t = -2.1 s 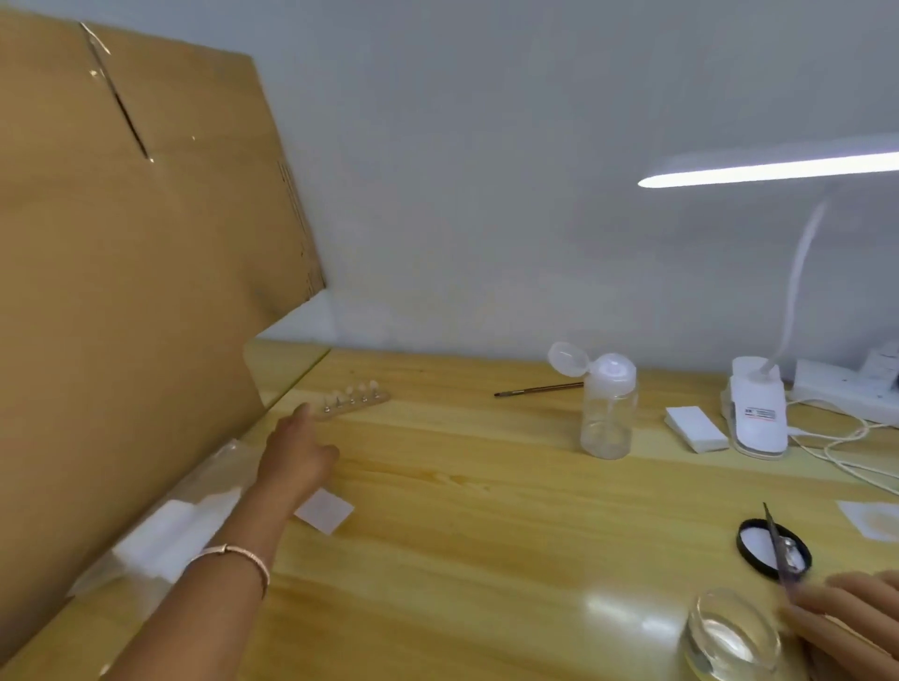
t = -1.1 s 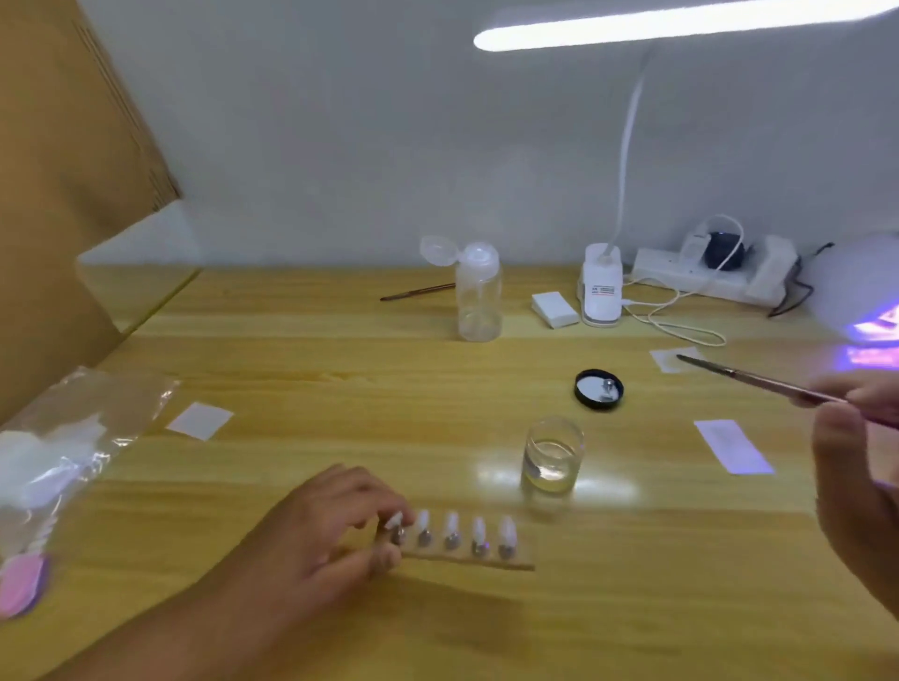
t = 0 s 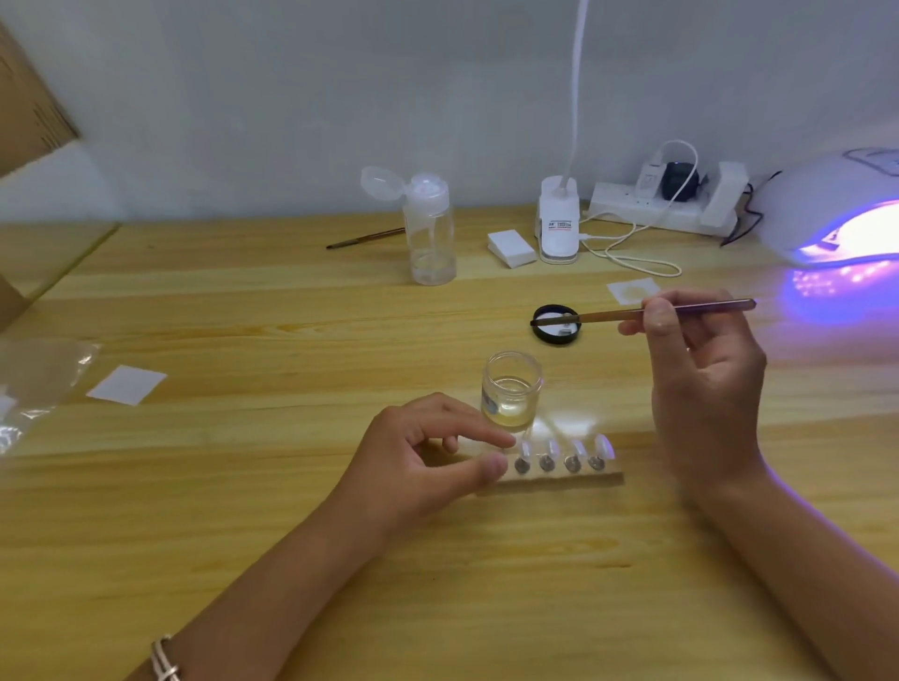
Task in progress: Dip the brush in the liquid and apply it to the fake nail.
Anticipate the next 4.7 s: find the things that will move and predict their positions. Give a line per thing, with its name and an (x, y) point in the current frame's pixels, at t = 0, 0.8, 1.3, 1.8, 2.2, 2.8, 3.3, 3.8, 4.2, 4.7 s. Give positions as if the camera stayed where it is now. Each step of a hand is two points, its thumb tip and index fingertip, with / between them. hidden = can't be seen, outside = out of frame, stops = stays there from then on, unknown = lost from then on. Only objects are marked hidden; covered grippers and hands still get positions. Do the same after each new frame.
brown-handled nail brush: (643, 313) (631, 324) (643, 324) (627, 335) (621, 339) (582, 343) (571, 351) (626, 333) (655, 338) (658, 341)
fake nail on metal peg: hidden hidden hidden hidden hidden (501, 451) (501, 457) (477, 410) (480, 342) (492, 368)
left hand: (508, 467)/(513, 442) (509, 465)/(518, 446) (513, 467)/(511, 447) (519, 457)/(514, 446) (513, 462)/(514, 446) (512, 468)/(520, 437) (511, 462)/(509, 452) (489, 417)/(485, 412) (486, 353)/(491, 347) (496, 385)/(495, 377)
right hand: (658, 295)/(653, 296) (642, 305)/(643, 309) (663, 302)/(656, 305) (641, 314)/(629, 322) (635, 321)/(622, 329) (578, 328)/(580, 336) (565, 342)/(567, 342) (635, 316)/(624, 323) (671, 317)/(662, 330) (703, 317)/(665, 322)

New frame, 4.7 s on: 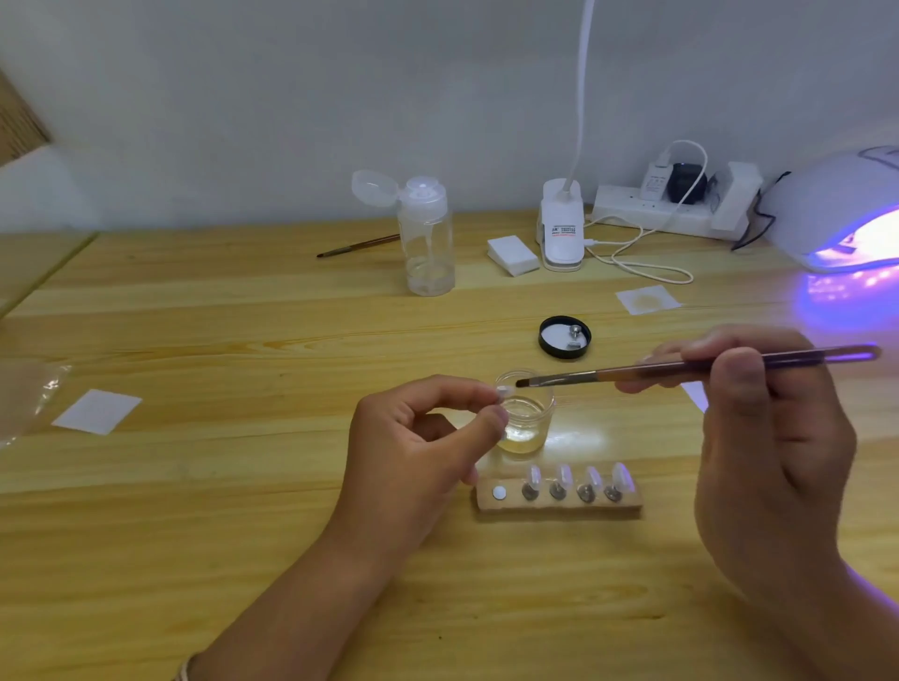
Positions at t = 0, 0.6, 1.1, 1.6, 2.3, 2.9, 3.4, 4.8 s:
brown-handled nail brush: (697, 368) (675, 372) (694, 367) (691, 367) (683, 374) (708, 368) (700, 375) (710, 372)
fake nail on metal peg: (501, 393) (505, 399) (505, 396) (508, 395) (509, 397) (505, 394) (508, 401) (517, 412)
right hand: (753, 342)/(705, 347) (714, 350)/(670, 357) (731, 343)/(694, 347) (724, 347)/(693, 350) (719, 353)/(684, 355) (752, 341)/(711, 348) (738, 351)/(704, 357) (756, 339)/(712, 355)

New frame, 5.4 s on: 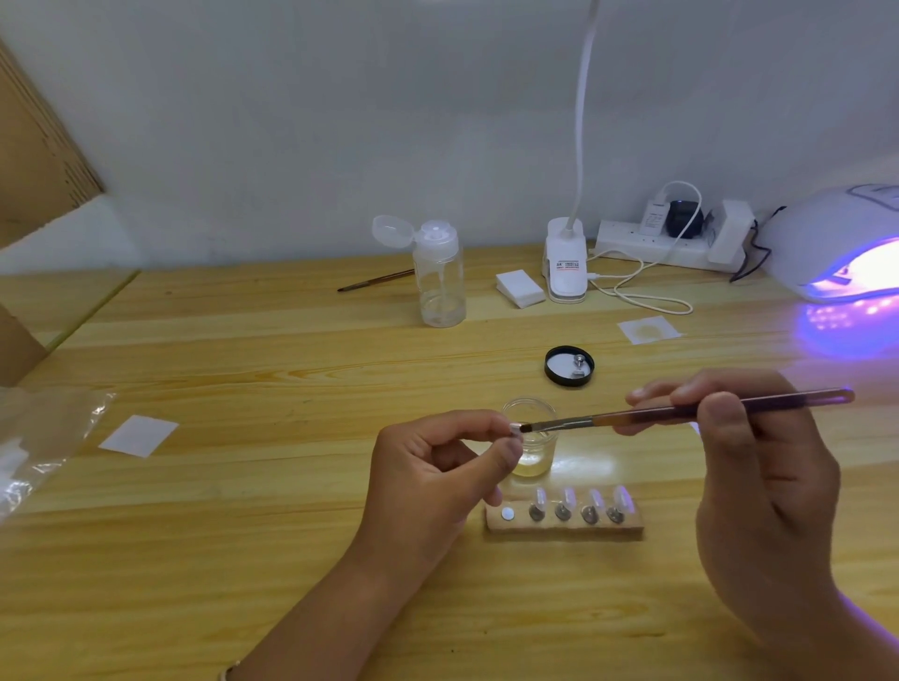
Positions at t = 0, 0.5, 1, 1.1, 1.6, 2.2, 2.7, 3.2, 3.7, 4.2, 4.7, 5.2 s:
brown-handled nail brush: (685, 411) (712, 400) (696, 395) (691, 396) (639, 386) (587, 404) (634, 387) (671, 393) (704, 387) (653, 415) (656, 413) (647, 421)
fake nail on metal peg: (515, 430) (515, 435) (513, 507) stops
fake nail on metal peg: (538, 504) (538, 504) (538, 504) (538, 504) (538, 504) (544, 513) (491, 440) (494, 418) (496, 420) stops
left hand: (522, 445)/(519, 434) (518, 454)/(518, 448) (517, 520)/(523, 505) (521, 519)/(526, 503) (542, 529)/(539, 499) (542, 509)/(541, 505) (501, 447)/(499, 443) (491, 424)/(503, 416) (499, 427)/(507, 420) (510, 435)/(508, 419) (511, 433)/(512, 423) (510, 437)/(510, 428)
right hand: (720, 390)/(688, 395) (744, 384)/(702, 388) (727, 377)/(682, 379) (722, 376)/(678, 377) (643, 367)/(625, 376) (585, 392)/(580, 397) (644, 371)/(626, 381) (687, 367)/(664, 382) (728, 364)/(693, 377) (683, 397)/(648, 400) (683, 392)/(650, 400) (685, 404)/(645, 400)

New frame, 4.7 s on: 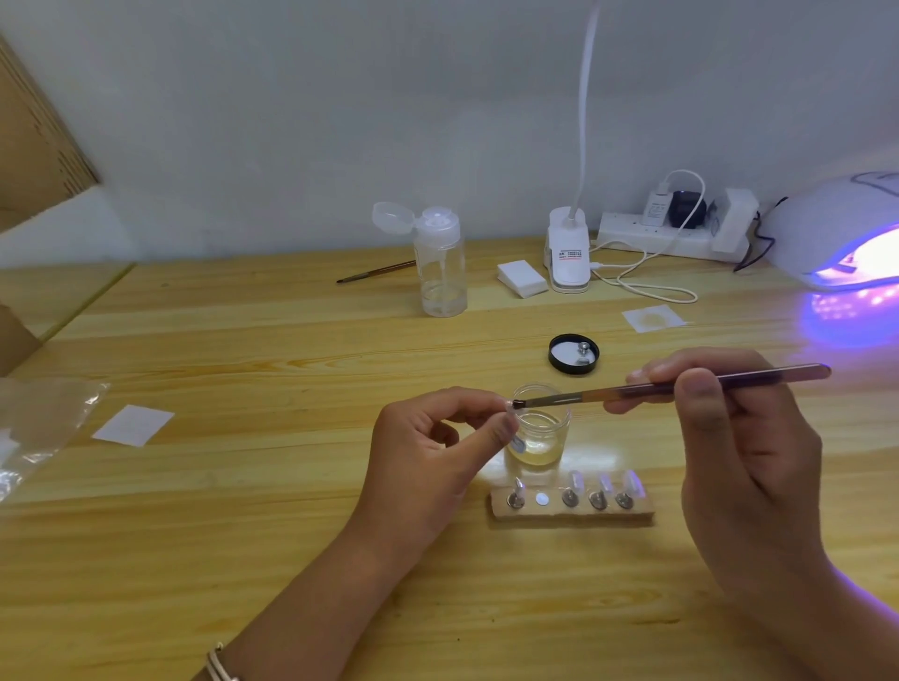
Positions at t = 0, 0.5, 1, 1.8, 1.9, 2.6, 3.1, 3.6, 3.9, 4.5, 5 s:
brown-handled nail brush: (670, 388) (662, 394) (673, 393) (698, 383) (694, 386) (671, 392) (675, 391) (693, 391) (678, 392) (697, 389) (695, 390)
right hand: (698, 365)/(664, 374) (702, 375)/(659, 373) (709, 373)/(665, 374) (733, 358)/(693, 365) (729, 361)/(687, 368) (713, 367)/(669, 374) (719, 367)/(674, 374) (726, 365)/(689, 380) (713, 364)/(674, 378) (734, 364)/(692, 373) (722, 373)/(684, 376)

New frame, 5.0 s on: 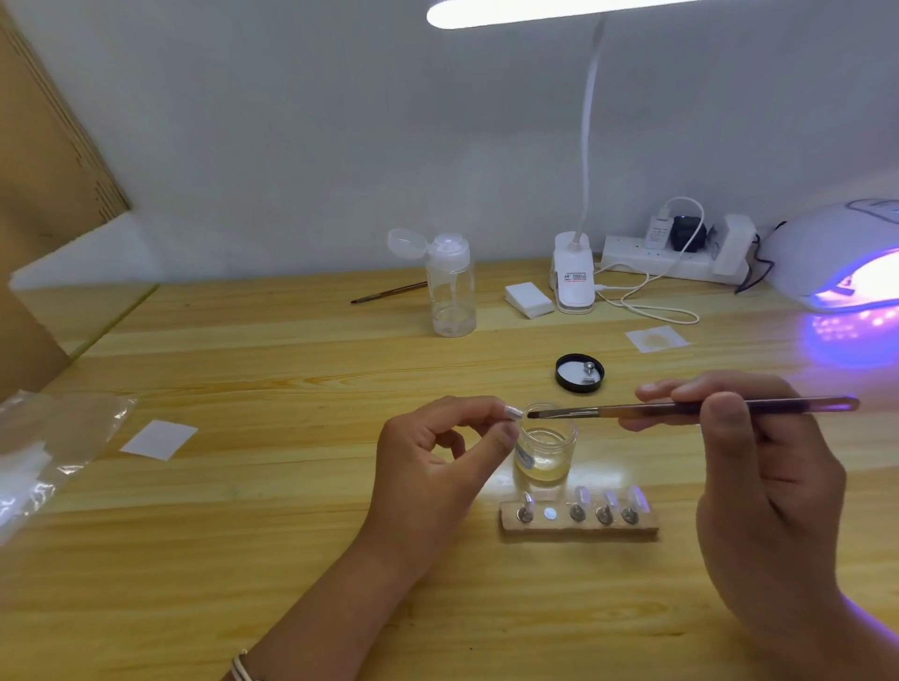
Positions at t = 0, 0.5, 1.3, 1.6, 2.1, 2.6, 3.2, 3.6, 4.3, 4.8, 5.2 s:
brown-handled nail brush: (692, 409) (682, 411) (678, 408) (678, 407) (689, 404) (687, 404) (672, 411) (676, 409) stops
left hand: (514, 425)/(521, 411) (511, 431)/(523, 420) (519, 436)/(530, 423) (519, 431)/(527, 417) (517, 431)/(528, 416) (518, 431)/(531, 418) (514, 429)/(525, 414) (512, 428)/(526, 415) (514, 423)/(533, 420) (511, 423)/(534, 422) (504, 426)/(532, 434)
right hand: (718, 393)/(682, 396) (715, 386)/(679, 394) (721, 387)/(676, 388) (716, 383)/(675, 390) (713, 373)/(682, 393) (714, 378)/(678, 393) (707, 388)/(665, 397) (711, 384)/(671, 392) (716, 383)/(677, 389) (707, 390)/(671, 394) (712, 382)/(676, 392)

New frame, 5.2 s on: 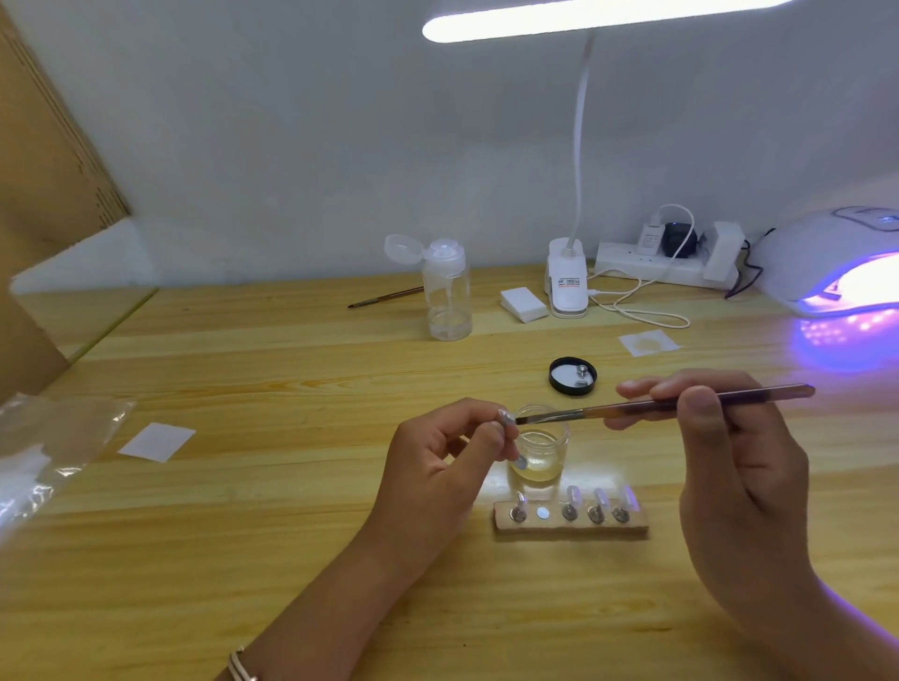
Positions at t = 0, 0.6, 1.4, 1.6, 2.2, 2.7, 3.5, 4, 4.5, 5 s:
brown-handled nail brush: (664, 404) (668, 406) (667, 403) (667, 408) (687, 405) (676, 408) (692, 390) stops
fake nail on metal peg: (506, 418) (507, 416) (515, 423) (518, 423) (520, 424) (518, 419) (555, 488) (560, 510) (541, 499) (526, 509)
left hand: (497, 426)/(524, 434) (495, 424)/(523, 438) (507, 425)/(529, 437) (511, 428)/(529, 434) (510, 425)/(532, 429) (514, 422)/(534, 429) (549, 494)/(550, 488) (558, 514)/(559, 504) (557, 514)/(552, 502) (542, 535)/(533, 510)
right hand: (696, 382)/(662, 392) (703, 380)/(662, 389) (695, 380)/(665, 384) (695, 385)/(664, 391) (715, 385)/(680, 392) (709, 386)/(674, 391) (717, 369)/(685, 376) (720, 370)/(683, 379) (718, 373)/(678, 383) (716, 370)/(675, 382)

